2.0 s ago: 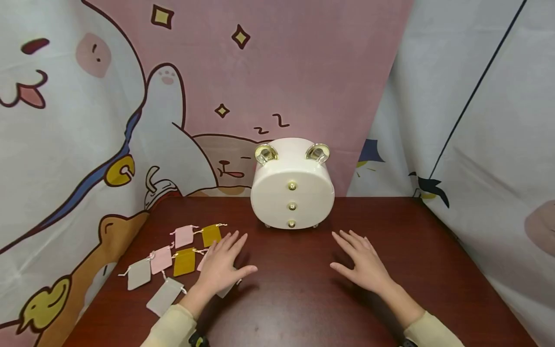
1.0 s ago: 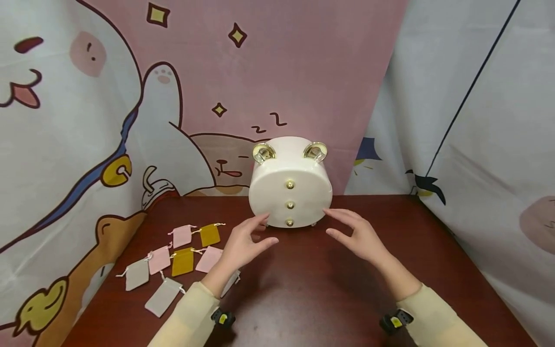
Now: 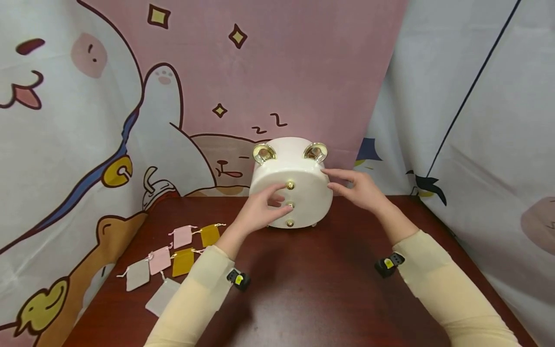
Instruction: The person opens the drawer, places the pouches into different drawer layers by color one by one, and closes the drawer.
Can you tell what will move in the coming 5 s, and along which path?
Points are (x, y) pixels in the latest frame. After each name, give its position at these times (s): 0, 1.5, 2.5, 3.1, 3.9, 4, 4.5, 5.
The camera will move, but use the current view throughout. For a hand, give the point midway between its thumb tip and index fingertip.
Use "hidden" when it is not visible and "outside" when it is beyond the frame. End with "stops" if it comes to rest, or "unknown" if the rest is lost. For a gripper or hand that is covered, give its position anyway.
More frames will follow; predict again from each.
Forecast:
cream top drawer with gold knob: (290, 180) (291, 180) (292, 191) (292, 204) (293, 208) stops
left hand: (295, 197) (301, 187) (302, 201) (303, 218) (303, 228) (301, 229) (275, 240) (250, 245)
right hand: (332, 180) (326, 166) stops

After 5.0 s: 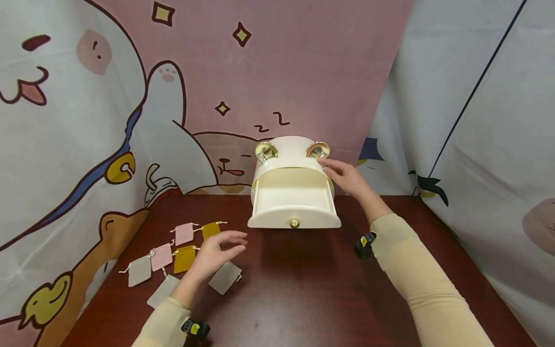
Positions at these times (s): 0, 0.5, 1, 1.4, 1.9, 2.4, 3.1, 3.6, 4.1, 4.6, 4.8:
gray drawstring pouch: (225, 279) (225, 279) (225, 279) (225, 279) (226, 279) (225, 278) (227, 277) (229, 264) (225, 242) (234, 214) (242, 207)
left hand: (252, 243) (241, 252) (240, 261) (240, 267) (241, 267) (240, 269) (238, 266) (232, 251) (227, 229) (235, 200) (243, 194)

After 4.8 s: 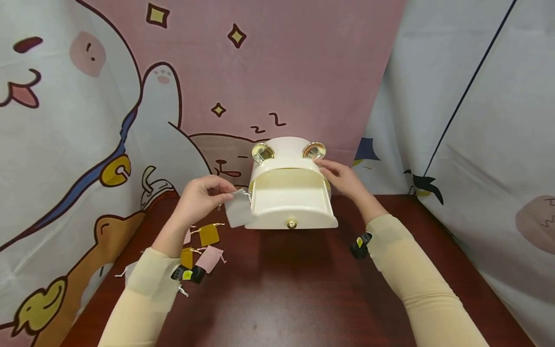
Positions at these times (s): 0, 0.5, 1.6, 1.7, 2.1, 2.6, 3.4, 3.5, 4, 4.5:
gray drawstring pouch: (238, 208) (264, 195) (306, 187) (306, 186) (310, 198) stops
left hand: (239, 195) (264, 180) (308, 173) (309, 173) (311, 170) (305, 178) (265, 199) (260, 202) (237, 219) (215, 240)

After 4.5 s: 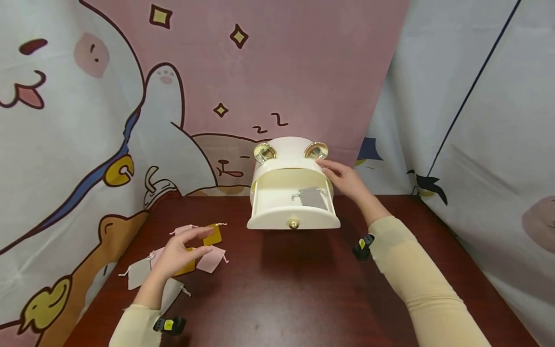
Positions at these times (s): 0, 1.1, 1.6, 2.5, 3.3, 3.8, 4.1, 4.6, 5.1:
gray drawstring pouch: (171, 293) (171, 293) (171, 293) (164, 298) (179, 284) (185, 256) (189, 241) (202, 221) (228, 196)
left hand: (217, 240) (184, 273) (184, 280) (185, 287) (186, 271) (187, 245) (192, 231) (209, 207) (235, 181)

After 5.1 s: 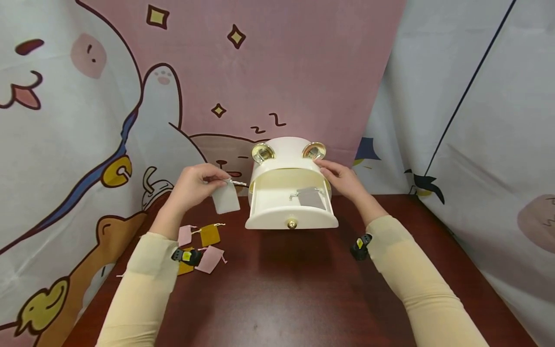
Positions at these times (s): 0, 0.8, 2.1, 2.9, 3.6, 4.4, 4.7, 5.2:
gray drawstring pouch: (225, 197) (275, 181) (288, 199) stops
left hand: (233, 181) (284, 163) (292, 181) (251, 187) (216, 207) (169, 228) (158, 236) (150, 252)

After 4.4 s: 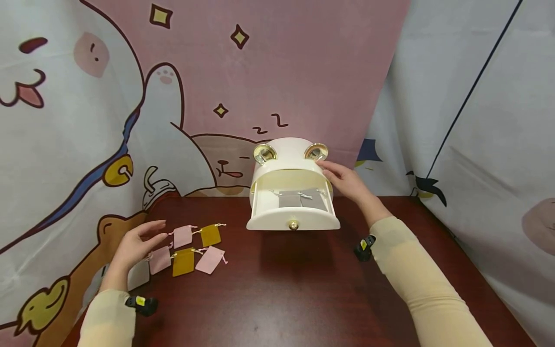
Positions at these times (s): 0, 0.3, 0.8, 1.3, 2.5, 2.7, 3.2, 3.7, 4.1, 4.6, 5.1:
gray drawstring pouch: (139, 276) (139, 276) (139, 276) (139, 276) (138, 275) (137, 275) (136, 277) (142, 270) (152, 259) (175, 244) (205, 229)
left hand: (170, 228) (159, 236) (150, 252) (147, 259) (146, 265) (144, 267) (142, 267) (143, 259) (153, 246) (178, 231) (212, 217)

